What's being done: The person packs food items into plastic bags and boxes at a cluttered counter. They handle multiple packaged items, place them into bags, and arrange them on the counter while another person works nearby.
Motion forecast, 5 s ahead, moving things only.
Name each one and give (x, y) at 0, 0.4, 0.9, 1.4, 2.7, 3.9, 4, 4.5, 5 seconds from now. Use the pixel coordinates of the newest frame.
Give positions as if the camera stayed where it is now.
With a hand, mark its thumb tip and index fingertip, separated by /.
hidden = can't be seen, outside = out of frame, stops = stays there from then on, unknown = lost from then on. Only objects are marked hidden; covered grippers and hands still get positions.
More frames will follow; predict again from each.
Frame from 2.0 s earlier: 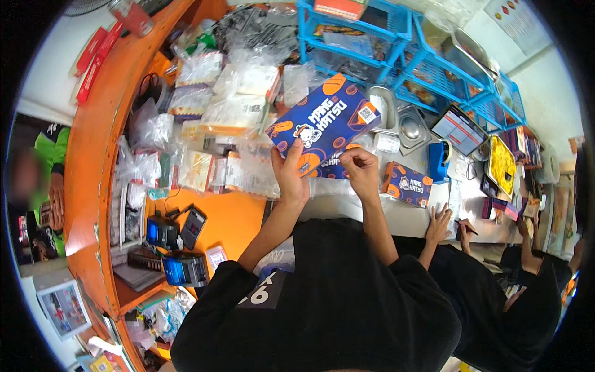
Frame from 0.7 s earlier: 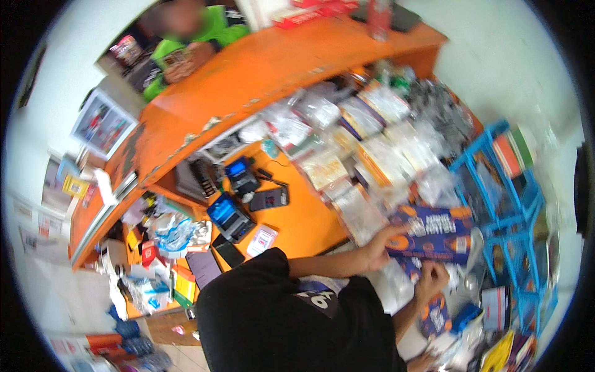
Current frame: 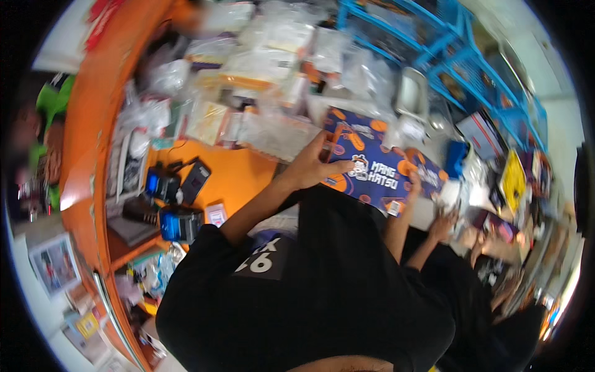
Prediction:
blue and orange Mang Katsu box: (370, 170) (374, 198) (407, 195) (423, 168) (428, 156) stops
bagged food box with GoFood receipt: (282, 31) (282, 31) (282, 31) (282, 31) (258, 21) (263, 33) (264, 33) (253, 32) (223, 38)
left hand: (354, 171)/(349, 144) (328, 145)/(326, 119) (323, 136)/(353, 102) (387, 154)/(381, 132) (209, 41)/(217, 16) (239, 127)/(190, 66) (242, 126)/(191, 67) (230, 127)/(200, 67) (187, 140)/(182, 70)
right hand: (407, 153)/(419, 143) (463, 195)/(465, 185) (427, 215)/(424, 198) (432, 191)/(428, 194) outside (255, 101)/(245, 15) (255, 104)/(244, 16) (246, 117)/(230, 33) (228, 118)/(209, 43)

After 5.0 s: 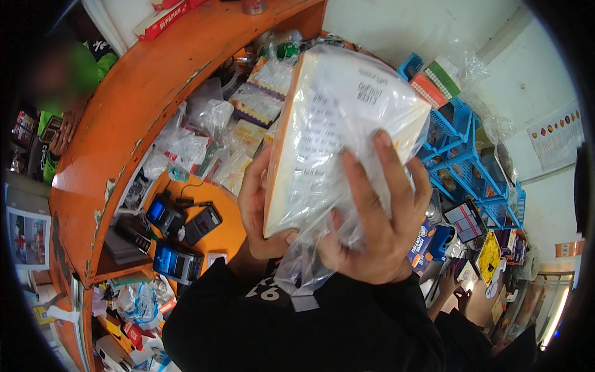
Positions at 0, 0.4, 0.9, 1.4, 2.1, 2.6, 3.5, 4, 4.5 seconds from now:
blue and orange Mang Katsu box: (361, 223) (361, 223) (361, 223) (361, 223) (355, 248) (390, 267) (356, 207) (389, 227) (372, 253)
bagged food box with GoFood receipt: (339, 144) (289, 138) (243, 125) (129, 78) (162, 82) (162, 82) hidden hidden hidden
clear plastic carrier bag: hidden hidden hidden (386, 204) (363, 202) (382, 204) (364, 204) (389, 239) (373, 251)
left hand: (297, 225)/(267, 142) (271, 197)/(240, 128) (218, 197)/(189, 135) (113, 83)/(111, 93) (384, 237)/(379, 223) (361, 188)/(374, 185) (346, 239)/(352, 230) (339, 246)/(341, 235) (365, 204)/(363, 199)
right hand: (335, 217)/(349, 158) (325, 159)/(320, 126) (271, 173)/(256, 136) (315, 202)/(323, 188) (335, 258)/(361, 222) (367, 291)/(411, 255) (334, 228)/(370, 192) (371, 222)/(415, 224) (359, 252)/(399, 240)

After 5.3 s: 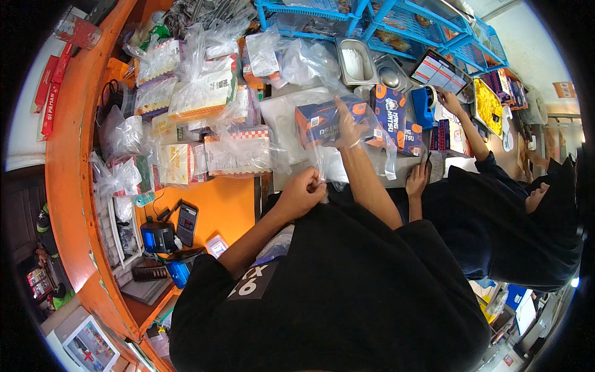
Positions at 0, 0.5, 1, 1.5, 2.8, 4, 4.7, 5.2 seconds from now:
blue and orange Mang Katsu box: (333, 121) (334, 119) (336, 116) (328, 126) (325, 109) (315, 120) (312, 150) (400, 164)
clear plastic carrier bag: (339, 135) (334, 132) (336, 131) (330, 138) (328, 128) (321, 122) (348, 162) (423, 202)
left hand: (323, 184)/(320, 183) (289, 127)/(289, 125) (292, 131)/(289, 132) (311, 144)/(297, 130) (298, 146)/(298, 125) (263, 92)/(268, 89) (435, 240)/(451, 194) (306, 224)/(290, 158)
right hand: (335, 97)/(328, 102) (336, 111)/(346, 108) (339, 105)/(347, 104) (339, 103)/(317, 109) (365, 130)/(375, 117) (382, 97)/(370, 102) (408, 133)/(408, 105) (445, 103)/(444, 93)

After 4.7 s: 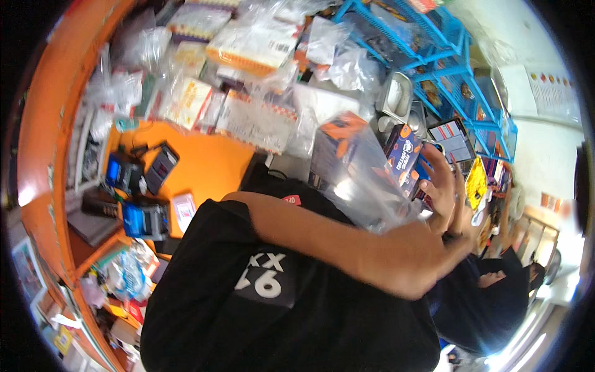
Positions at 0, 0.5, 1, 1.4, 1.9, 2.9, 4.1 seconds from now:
blue and orange Mang Katsu box: (339, 153) (377, 188) (338, 191) (339, 170) (332, 169) (331, 159) (374, 161)
clear plastic carrier bag: (358, 177) (385, 229) (346, 207) (352, 187) (342, 185) (335, 158) (346, 147)
left hand: (430, 273)/(453, 242) (339, 230)/(351, 162) (324, 171)/(329, 162) (322, 169)/(325, 134) (291, 117)/(320, 127) (317, 161)/(312, 143) (348, 134)/(357, 125)
right hand: (420, 174)/(428, 152) (441, 155)/(444, 146) (445, 157)/(449, 150) (380, 164)/(376, 156) (367, 148)/(367, 141) (345, 161)/(330, 153) (377, 144)/(382, 143)

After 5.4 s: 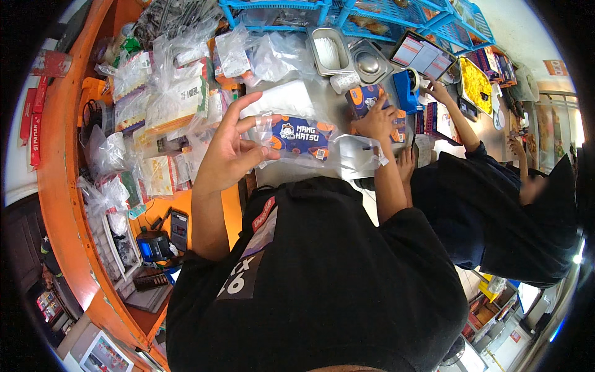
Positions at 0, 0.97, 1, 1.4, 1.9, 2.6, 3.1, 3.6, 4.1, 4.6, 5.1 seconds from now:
blue and orange Mang Katsu box: (369, 105) (297, 143) (290, 146) (298, 135) (288, 129) (293, 122) (299, 112) (318, 113) stops
blue and orange Mang Katsu box: (395, 127) (395, 127) (395, 127) (395, 127) (395, 127) (395, 127) (395, 127) (395, 127) (395, 127) (395, 127) (421, 122)
clear plastic carrier bag: (307, 141) (258, 153) (256, 153) (290, 138) (290, 135) (301, 128) (308, 124) (323, 115) stops
white GrabFood paper receipt: (344, 82) (344, 82) (344, 82) (344, 82) (344, 82) (344, 82) (344, 82) (348, 90) (384, 125) (362, 127) (363, 131)
left hand: (267, 150)/(260, 97) (236, 137)/(228, 97) (235, 137)/(225, 98) (283, 184)/(282, 130) (286, 150)/(277, 120) (322, 143)/(333, 133) (307, 130)/(312, 110) (329, 124)/(328, 89) (384, 124)/(383, 112) (351, 118)/(349, 96) (354, 128)/(349, 124)
right hand: (357, 122)/(389, 94) (307, 187)/(307, 113) (307, 190)/(299, 118) (313, 162)/(301, 120) (323, 126)/(326, 131) (334, 114)/(335, 113) (338, 95)/(332, 95) (348, 88)/(355, 81) (394, 116)/(386, 118) (379, 130)/(387, 127) (382, 132)/(387, 133)

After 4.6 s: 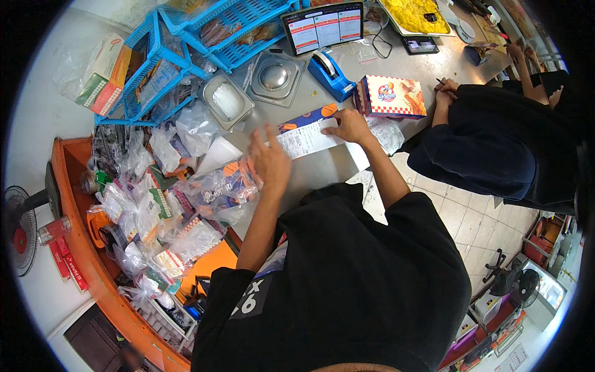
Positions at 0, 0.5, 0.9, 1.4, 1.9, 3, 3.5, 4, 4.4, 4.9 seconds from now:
blue and orange Mang Katsu box: (309, 127) (311, 137) (304, 144) (315, 148) (319, 147) (322, 145) (323, 156) (328, 148) (268, 173) (193, 141)
white GrabFood paper receipt: (309, 139) (312, 143) (305, 147) (314, 147) (319, 146) (322, 139) (321, 152) (326, 146) (273, 169) (219, 137)
blue tape dispenser: (331, 75) (331, 75) (331, 75) (317, 89) (311, 91) (311, 91) (311, 91) (311, 91) (311, 91) hidden
left hand: (286, 143)/(269, 128) (299, 147)/(295, 143) (294, 150)/(274, 133) (306, 151)/(289, 134) (311, 147)/(302, 128) (307, 142)/(308, 134) (321, 125)/(295, 105) (305, 118)/(296, 110) (244, 162)/(243, 152) (198, 218)/(182, 217)
right hand: (325, 134)/(336, 123) (329, 135)/(341, 128) (328, 124)/(337, 109) (303, 77)/(322, 61) (312, 93)/(323, 87) (326, 161)/(336, 151) (321, 162)/(339, 156) (331, 158)/(344, 143) (289, 179)/(284, 133) (236, 145)/(220, 114)

